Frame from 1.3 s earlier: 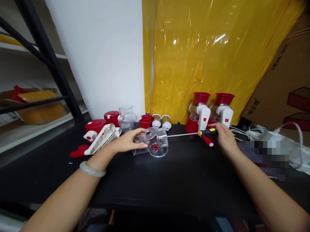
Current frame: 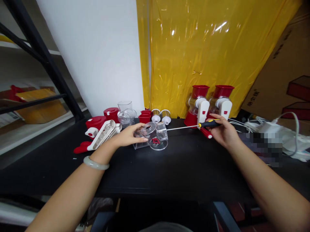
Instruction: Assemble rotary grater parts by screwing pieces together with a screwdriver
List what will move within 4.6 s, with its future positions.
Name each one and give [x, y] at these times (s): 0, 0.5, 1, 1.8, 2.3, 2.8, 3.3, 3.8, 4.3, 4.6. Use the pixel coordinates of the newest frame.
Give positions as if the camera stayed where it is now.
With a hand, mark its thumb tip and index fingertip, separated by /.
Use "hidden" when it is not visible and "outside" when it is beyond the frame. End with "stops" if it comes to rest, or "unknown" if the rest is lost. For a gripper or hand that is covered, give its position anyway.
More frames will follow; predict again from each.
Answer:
right hand: [214, 119]/[214, 116] [212, 115]/[209, 120] [217, 114]/[212, 117] [224, 112]/[214, 120] [220, 116]/[215, 118] [216, 117]/[215, 118] [217, 114]/[215, 121] [223, 112]/[215, 121] [219, 114]/[215, 118] [219, 113]/[214, 121]

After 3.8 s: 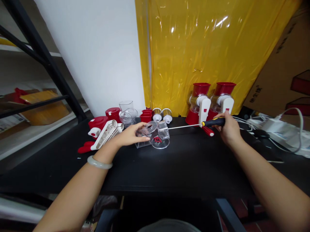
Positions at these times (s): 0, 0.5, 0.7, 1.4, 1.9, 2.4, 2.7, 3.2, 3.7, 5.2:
black and yellow screwdriver: [203, 124] [203, 122] [202, 122] [202, 123] [203, 122] [202, 123] [203, 123] [211, 122] [203, 122] [190, 138]
right hand: [224, 110]/[216, 118] [221, 111]/[217, 116] [221, 111]/[215, 118] [223, 110]/[217, 118] [223, 112]/[219, 117] [219, 111]/[216, 118] [220, 110]/[217, 118] [232, 111]/[230, 116] [222, 114]/[221, 119] [212, 140]/[221, 146]

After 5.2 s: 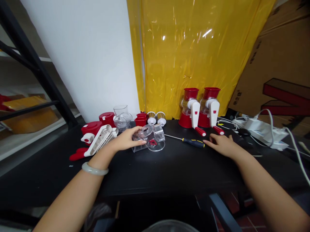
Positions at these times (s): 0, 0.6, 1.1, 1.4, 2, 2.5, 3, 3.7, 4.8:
black and yellow screwdriver: [184, 140] [184, 140] [184, 140] [184, 140] [184, 140] [182, 145] [194, 126] [197, 120] [194, 121]
right hand: [203, 140]/[211, 145] [200, 136]/[206, 139] [197, 138]/[203, 140] [202, 136]/[206, 138] [199, 137]/[202, 139] [191, 148]/[197, 149] [203, 114]/[206, 117] [207, 109]/[210, 115] [203, 111]/[207, 116]

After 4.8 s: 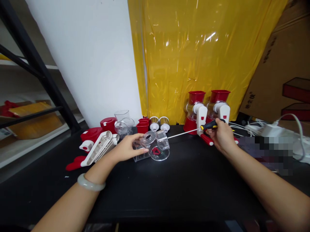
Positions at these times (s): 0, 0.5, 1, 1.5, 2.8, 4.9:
right hand: [213, 117]/[218, 122] [220, 114]/[217, 125] [216, 118]/[216, 123] [212, 117]/[213, 122] unknown

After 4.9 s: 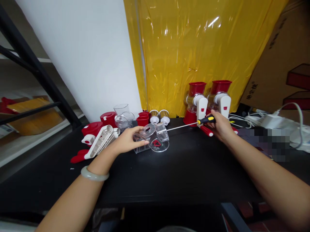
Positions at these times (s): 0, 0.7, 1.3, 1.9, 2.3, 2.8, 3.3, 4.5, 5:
black and yellow screwdriver: hidden [201, 121] [199, 119] [195, 122] [188, 126] [179, 136] stops
clear plastic grater housing: [152, 138] [152, 135] [138, 127] [140, 124] [132, 123] [129, 121] [142, 122] [123, 99] [127, 104]
small clear plastic cover: [165, 133] [166, 131] [152, 135] [143, 148] stops
left hand: [148, 142]/[148, 130] [146, 144]/[145, 129] [138, 122]/[131, 109] [140, 117]/[132, 98] [118, 107]/[121, 109] [118, 111]/[126, 112] [129, 117]/[129, 118] [127, 116]/[120, 114] [123, 116]/[117, 118]

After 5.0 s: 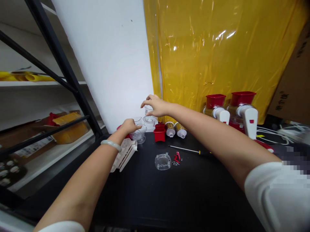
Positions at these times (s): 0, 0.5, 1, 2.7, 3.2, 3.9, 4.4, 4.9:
clear plastic grater housing: [150, 118] [148, 127] [148, 135] stops
left hand: [141, 127]/[136, 129] [139, 127]/[132, 128] [139, 129]/[130, 119] [129, 127]/[120, 122] [129, 130]/[125, 126] [123, 139]/[115, 129] [121, 139]/[116, 129] [132, 143]/[133, 133]
right hand: [146, 115]/[141, 108] [141, 126]/[134, 115] [140, 130]/[136, 119] [133, 126]/[134, 122] [135, 123]/[136, 123] [136, 123]/[136, 123] [136, 124]/[136, 123] [143, 127]/[140, 121]

